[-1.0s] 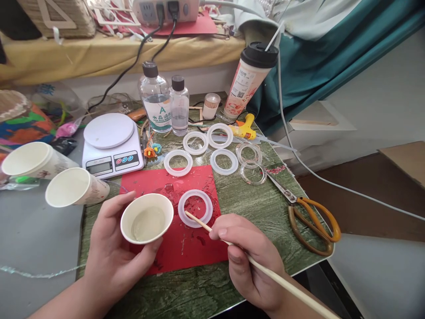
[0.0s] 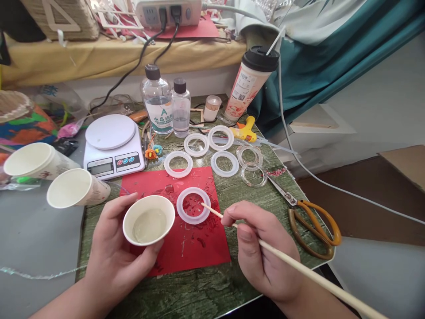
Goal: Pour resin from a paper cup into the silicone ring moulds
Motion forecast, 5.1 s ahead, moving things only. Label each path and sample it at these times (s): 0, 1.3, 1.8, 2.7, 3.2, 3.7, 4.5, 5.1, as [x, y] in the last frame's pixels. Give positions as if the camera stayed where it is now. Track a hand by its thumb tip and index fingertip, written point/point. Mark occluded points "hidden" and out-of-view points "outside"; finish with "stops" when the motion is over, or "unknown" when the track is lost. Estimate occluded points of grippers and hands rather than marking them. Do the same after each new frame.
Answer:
paper cup of resin: [149, 222] [160, 225] [159, 224] [159, 222] [159, 221] [159, 221] [158, 222] [141, 224]
long wooden stick: [289, 260] [294, 219] [295, 219] [300, 221] [301, 221] [300, 220] [294, 218] [301, 219]
left hand: [154, 229]/[139, 196] [159, 231]/[160, 207] [158, 229]/[160, 206] [158, 230]/[156, 206] [158, 229]/[157, 204] [159, 229]/[159, 205] [158, 229]/[158, 205] [150, 231]/[133, 207]
right hand: [233, 228]/[221, 217] [261, 202]/[246, 204] [260, 204]/[246, 203] [259, 205]/[248, 202] [259, 206]/[248, 203] [259, 206]/[247, 203] [255, 204]/[244, 203] [261, 203]/[249, 201]

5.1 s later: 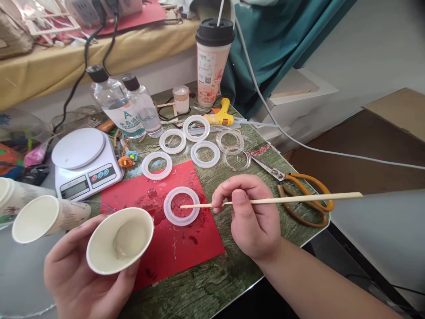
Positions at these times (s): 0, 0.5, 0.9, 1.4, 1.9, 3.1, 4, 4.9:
paper cup of resin: [121, 240] [109, 258] [111, 254] [120, 244] [122, 246] [119, 240] hidden [121, 243]
long wooden stick: [271, 200] [287, 201] [276, 221] [266, 229] [261, 227] [247, 205] [245, 199] [245, 197]
translucent silicone ring mould: [181, 206] [181, 206] [181, 206] [181, 204] [180, 193] [184, 175] [185, 170] [181, 169]
left hand: [133, 244]/[108, 225] [128, 249]/[97, 231] [131, 249]/[100, 225] [137, 245]/[102, 218] [136, 248]/[103, 222] [133, 241]/[98, 219] unknown
right hand: [232, 191]/[220, 192] [253, 187]/[240, 186] [228, 204]/[220, 202] [219, 207]/[202, 202] [216, 202]/[200, 197] [214, 186]/[200, 184] [215, 183]/[202, 182] [222, 184]/[210, 179]

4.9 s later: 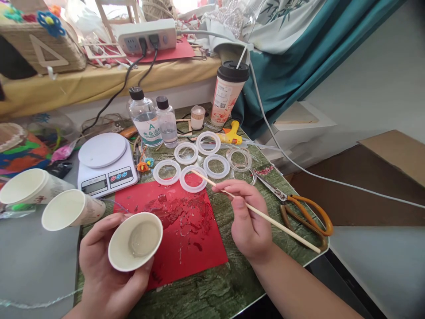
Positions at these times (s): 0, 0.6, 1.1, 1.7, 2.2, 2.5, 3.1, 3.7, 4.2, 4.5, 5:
paper cup of resin: [135, 241] [138, 232] [145, 226] [150, 231] [152, 230] [149, 228] [108, 218] [117, 220] [115, 246] [123, 254] [126, 253]
long wooden stick: [255, 210] [254, 138] [210, 124] [208, 126] [207, 152] [207, 170] [205, 228] [207, 229] hidden [304, 257] [229, 248]
translucent silicone ring mould: [208, 143] [208, 143] [208, 143] [208, 143] [206, 143] [209, 129] [174, 251] [174, 249] [174, 255] stops
left hand: [146, 243]/[121, 218] [146, 240]/[118, 216] [149, 236]/[125, 212] [153, 243]/[128, 214] [153, 244]/[129, 215] [152, 242]/[126, 214] [122, 230]/[86, 206] [130, 229]/[94, 207] [116, 266]/[88, 222] [115, 269]/[107, 240] [118, 264]/[111, 238]
right hand: [234, 197]/[224, 190] [249, 131]/[229, 127] [203, 139]/[204, 128] [204, 143]/[205, 133] [200, 145]/[201, 134] [204, 135]/[206, 123] [185, 236]/[186, 233] [181, 233]/[182, 233] unknown

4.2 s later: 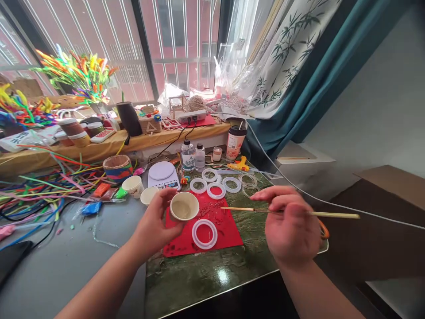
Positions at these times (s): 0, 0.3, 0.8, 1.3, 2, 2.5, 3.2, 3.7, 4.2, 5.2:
paper cup of resin: [183, 207] [182, 220] [181, 223] [182, 225] [182, 227] [184, 228] stops
long wooden stick: [290, 212] [272, 205] [241, 212] [238, 212] [232, 208] [239, 215] [243, 216] stops
left hand: [183, 219]/[175, 193] [175, 231]/[177, 207] [174, 232]/[177, 209] [176, 235]/[180, 210] [175, 237]/[182, 212] [178, 237]/[186, 215] [179, 236]/[188, 215] [180, 235]/[188, 215] [180, 232]/[188, 215] [180, 231]/[189, 213]
right hand: [293, 202]/[269, 214] [287, 191]/[269, 198] [247, 202]/[237, 208] [240, 203]/[233, 211] [223, 203]/[217, 212] [240, 204]/[233, 216] [242, 208]/[235, 215] [244, 214]/[234, 219] stops

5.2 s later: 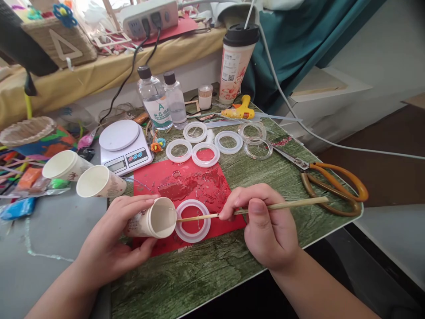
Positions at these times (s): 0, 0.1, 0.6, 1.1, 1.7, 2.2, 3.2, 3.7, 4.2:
paper cup of resin: [155, 219] [154, 218] [155, 218] [155, 219] [153, 227] [156, 232] [154, 231] stops
long wooden stick: [252, 210] [251, 209] [251, 209] [252, 209] [251, 208] [255, 209] [258, 211] [258, 220] [276, 253]
left hand: [150, 225]/[156, 203] [150, 226]/[156, 203] [148, 226]/[156, 203] [149, 226]/[156, 204] [145, 233]/[154, 211] [145, 238]/[156, 215] [146, 237]/[156, 213] [146, 237]/[151, 211] [146, 237]/[151, 212]
right hand: [250, 201]/[232, 209] [249, 201]/[232, 210] [247, 199]/[233, 209] [246, 199]/[233, 208] [247, 198]/[232, 208] [248, 199]/[233, 209] [248, 204]/[234, 211] [185, 219]/[186, 223] [247, 250]/[225, 243]

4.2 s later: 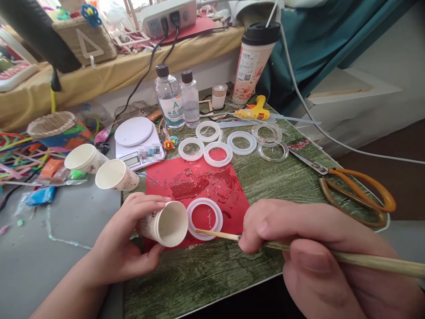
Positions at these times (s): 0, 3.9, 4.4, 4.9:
paper cup of resin: [165, 223] [155, 221] stops
long wooden stick: [312, 253] hidden hidden [252, 239]
left hand: [158, 231]/[166, 206] [154, 231]/[160, 201] stops

